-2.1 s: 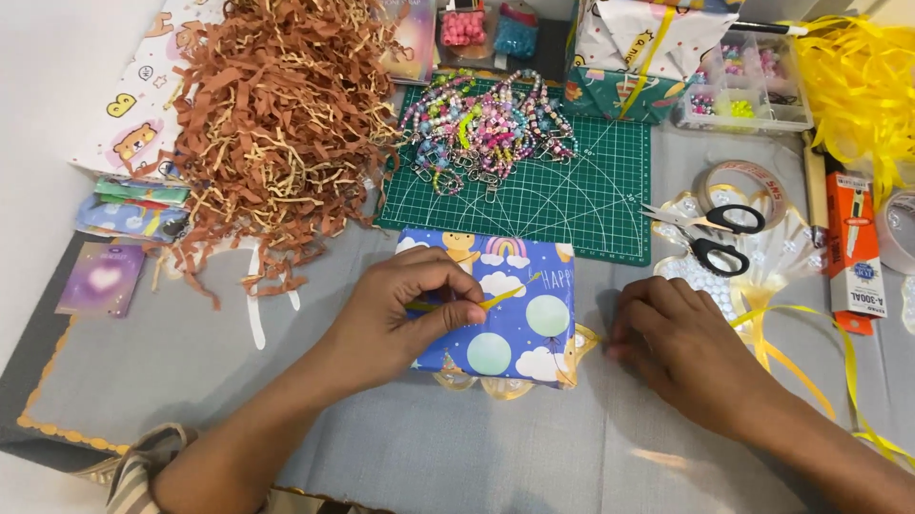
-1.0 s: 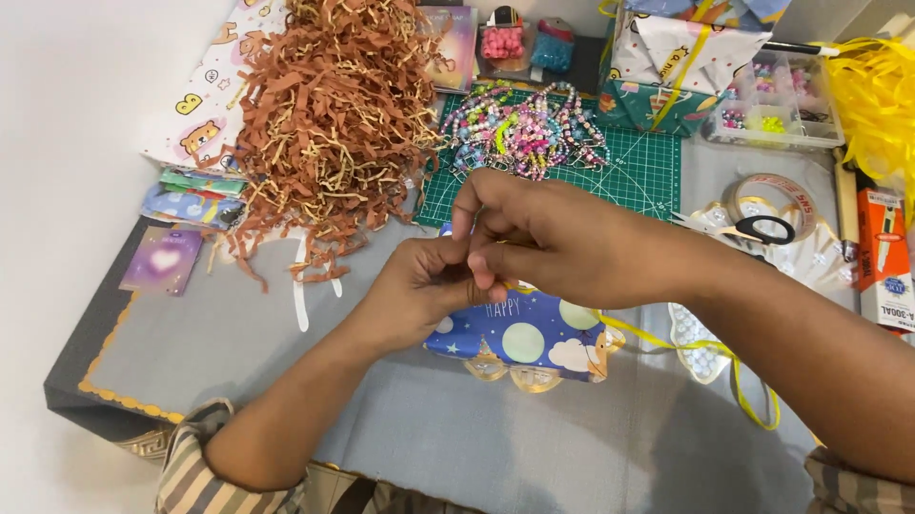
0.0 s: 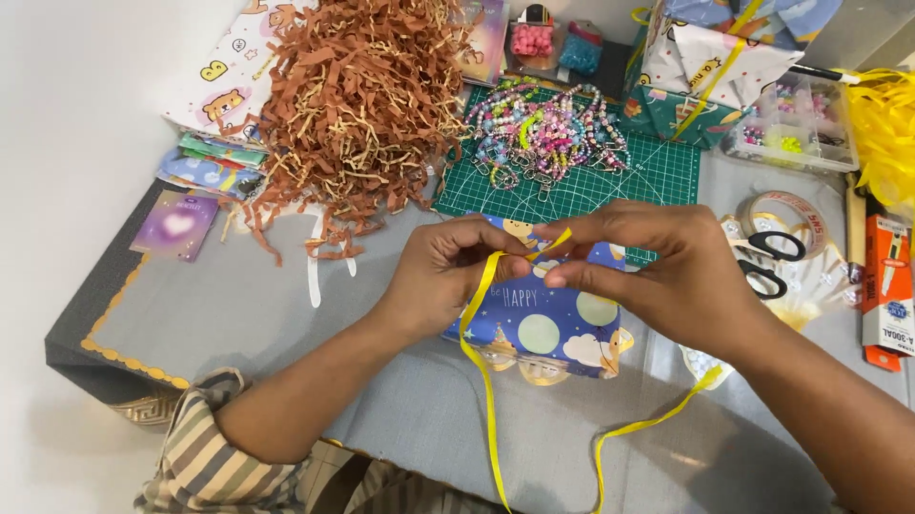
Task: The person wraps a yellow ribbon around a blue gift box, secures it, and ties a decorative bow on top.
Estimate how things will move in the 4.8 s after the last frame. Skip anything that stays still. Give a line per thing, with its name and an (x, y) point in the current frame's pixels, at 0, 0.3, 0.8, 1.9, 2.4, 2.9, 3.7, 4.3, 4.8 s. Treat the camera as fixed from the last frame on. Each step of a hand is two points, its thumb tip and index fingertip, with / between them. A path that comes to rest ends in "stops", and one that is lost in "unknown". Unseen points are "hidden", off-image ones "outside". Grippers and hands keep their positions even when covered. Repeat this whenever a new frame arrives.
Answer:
blue patterned gift box: (539, 297) (539, 297) (539, 297) (539, 297) (539, 297) (539, 297) (539, 297) (554, 325) (558, 327)
yellow ribbon strip: (495, 263) (493, 265) (510, 280) (498, 274) (497, 275) (489, 279) (476, 282) (518, 306) (517, 316)
left hand: (525, 265)/(524, 256) (522, 268)/(521, 253) (518, 344)/(527, 333) (420, 411)/(479, 368) (459, 401)/(446, 374) (413, 385)/(427, 384) (434, 381)/(430, 397) (434, 372)/(433, 387) (504, 220)/(500, 215)
right hand: (551, 279)/(541, 237) (535, 230)/(539, 235) (509, 222)/(521, 227) (495, 214)/(512, 224) (497, 214)/(514, 225) (491, 209)/(508, 219) (488, 207)/(502, 212) (528, 216)/(545, 221) (519, 228)/(531, 229)

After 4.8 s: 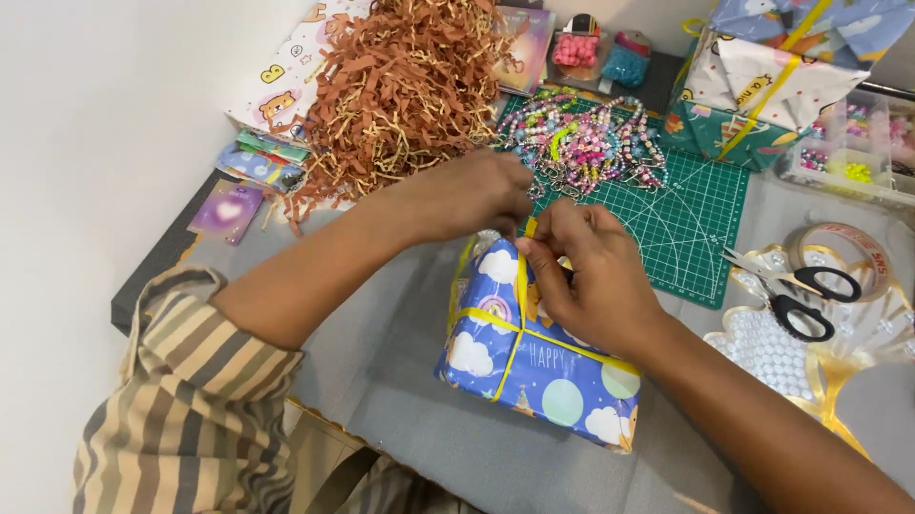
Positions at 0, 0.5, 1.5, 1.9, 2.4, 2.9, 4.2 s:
blue patterned gift box: (540, 347) (529, 330) (550, 326) (563, 320) (561, 319) (563, 305) (566, 316)
yellow ribbon strip: (520, 330) (508, 301) (547, 281) (558, 266) (563, 279) (579, 270) (581, 269)
left hand: (520, 233)/(517, 227) (580, 154)/(564, 172) (541, 270)/(537, 273) (544, 254)/(548, 262) (559, 257)/(572, 258) (569, 257)/(581, 252) (570, 273)/(569, 263)
right hand: (525, 242)/(536, 245) (531, 227)/(539, 218) (589, 255)/(599, 261) (608, 255)/(634, 213) (576, 274)/(565, 271) (573, 284)/(580, 261) (615, 238)/(652, 227)

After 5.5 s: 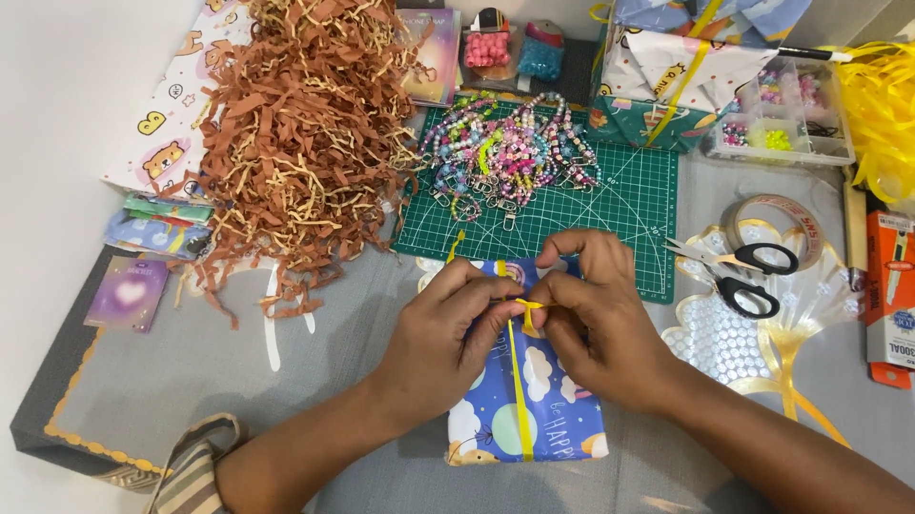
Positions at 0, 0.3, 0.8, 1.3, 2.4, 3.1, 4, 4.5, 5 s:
left hand: (511, 307)/(519, 290) (513, 303)/(522, 296) (510, 304)/(518, 294) (495, 305)/(496, 301) (499, 308)/(508, 302) (504, 313)/(527, 311) (515, 302)/(524, 283) stops
right hand: (545, 308)/(536, 322) (528, 305)/(533, 281) (550, 295)/(527, 299) (560, 288)/(542, 287) (565, 342)/(537, 357) (566, 339)/(547, 339) (550, 307)/(534, 286) (630, 287)/(581, 304) (558, 333)/(546, 324)

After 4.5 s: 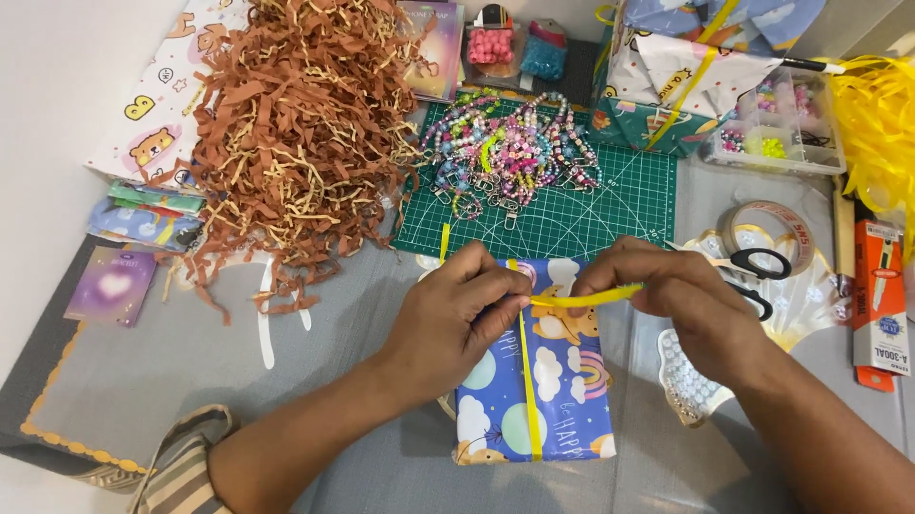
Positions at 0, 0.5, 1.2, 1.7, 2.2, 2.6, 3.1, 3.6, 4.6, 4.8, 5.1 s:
left hand: (519, 301)/(527, 283) (520, 301)/(529, 286) (520, 300)/(529, 282) (523, 301)/(519, 290) (523, 303)/(513, 293) (523, 304)/(514, 294) (507, 292)/(510, 295) (479, 303)/(510, 297) (522, 317)/(530, 293) (528, 303)/(532, 283) (541, 299)/(545, 276)
right hand: (637, 288)/(586, 304) (562, 333)/(548, 324) (551, 309)/(550, 308) (533, 301)/(546, 285) (540, 295)/(529, 286) (535, 294)/(527, 282) (546, 292)/(536, 292) (542, 295)/(531, 294) (533, 286)/(530, 286) (535, 287)/(528, 288) (538, 292)/(530, 292)

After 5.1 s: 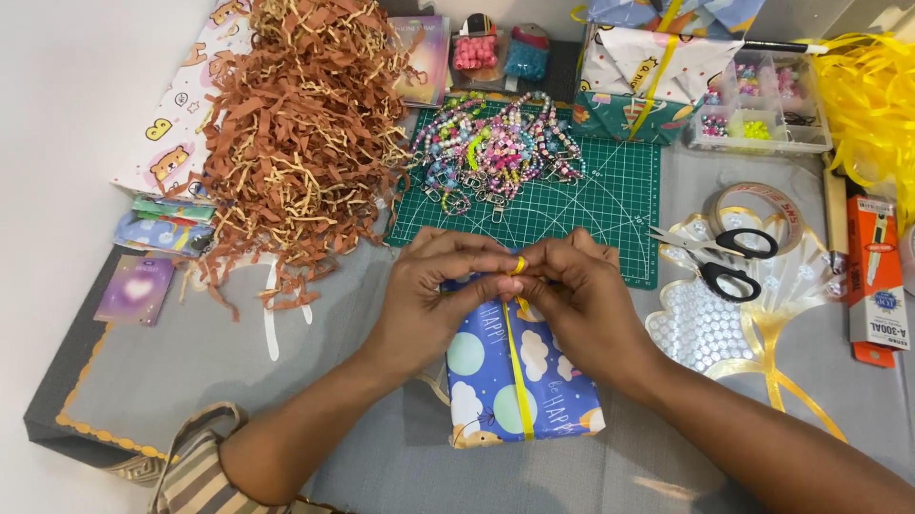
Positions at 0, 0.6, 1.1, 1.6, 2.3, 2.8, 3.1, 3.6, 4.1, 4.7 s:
yellow ribbon strip: (516, 277) (509, 289) (511, 289) (507, 294) (507, 298) (510, 296) (513, 300) (509, 306) (507, 298) (514, 297)
left hand: (513, 280)/(517, 259) (508, 290)/(484, 269) (501, 289)/(497, 288) (496, 288)/(501, 283) (502, 300)/(499, 286) (494, 290)/(500, 285) (489, 284)/(504, 291) (496, 290)/(505, 284) (497, 290)/(503, 286) (496, 285)/(495, 291)
right hand: (515, 276)/(508, 278) (525, 268)/(515, 289) (522, 271)/(520, 287) (515, 280)/(510, 275) (510, 304)/(505, 295) (523, 291)/(515, 285) (525, 300)/(511, 297) (511, 294)/(500, 290) (516, 287)/(527, 288) (553, 306)/(563, 304)

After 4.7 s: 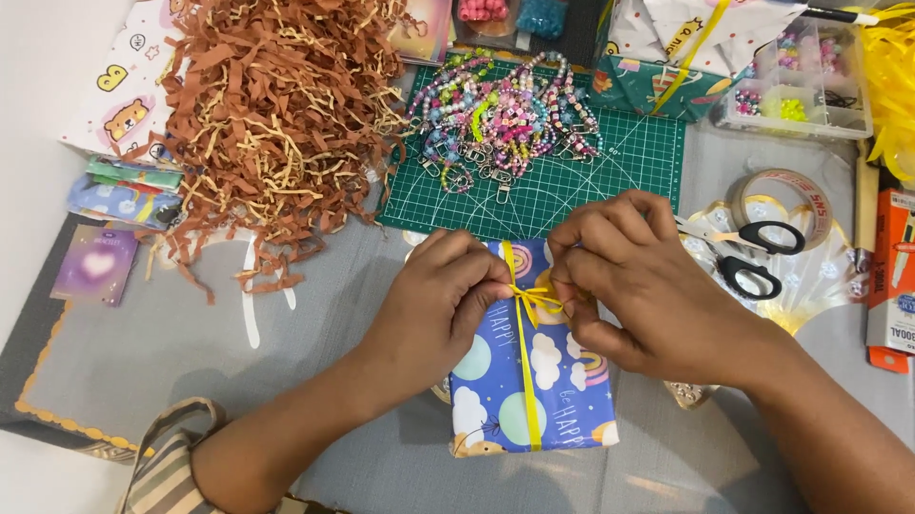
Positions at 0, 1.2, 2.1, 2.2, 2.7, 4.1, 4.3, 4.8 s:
left hand: (504, 281)/(502, 286) (500, 282)/(495, 291) (494, 279)/(490, 293) (492, 279)/(493, 291) (494, 277)/(498, 287) (497, 279)/(496, 278) (495, 285)/(492, 252) (516, 301)/(525, 298)
right hand: (567, 307)/(578, 304) (583, 326)/(576, 321) (599, 330)/(587, 338) (584, 344)/(578, 336) (593, 324)/(592, 315) (580, 330)/(576, 318) (543, 325)/(567, 286) (527, 309)/(537, 312)

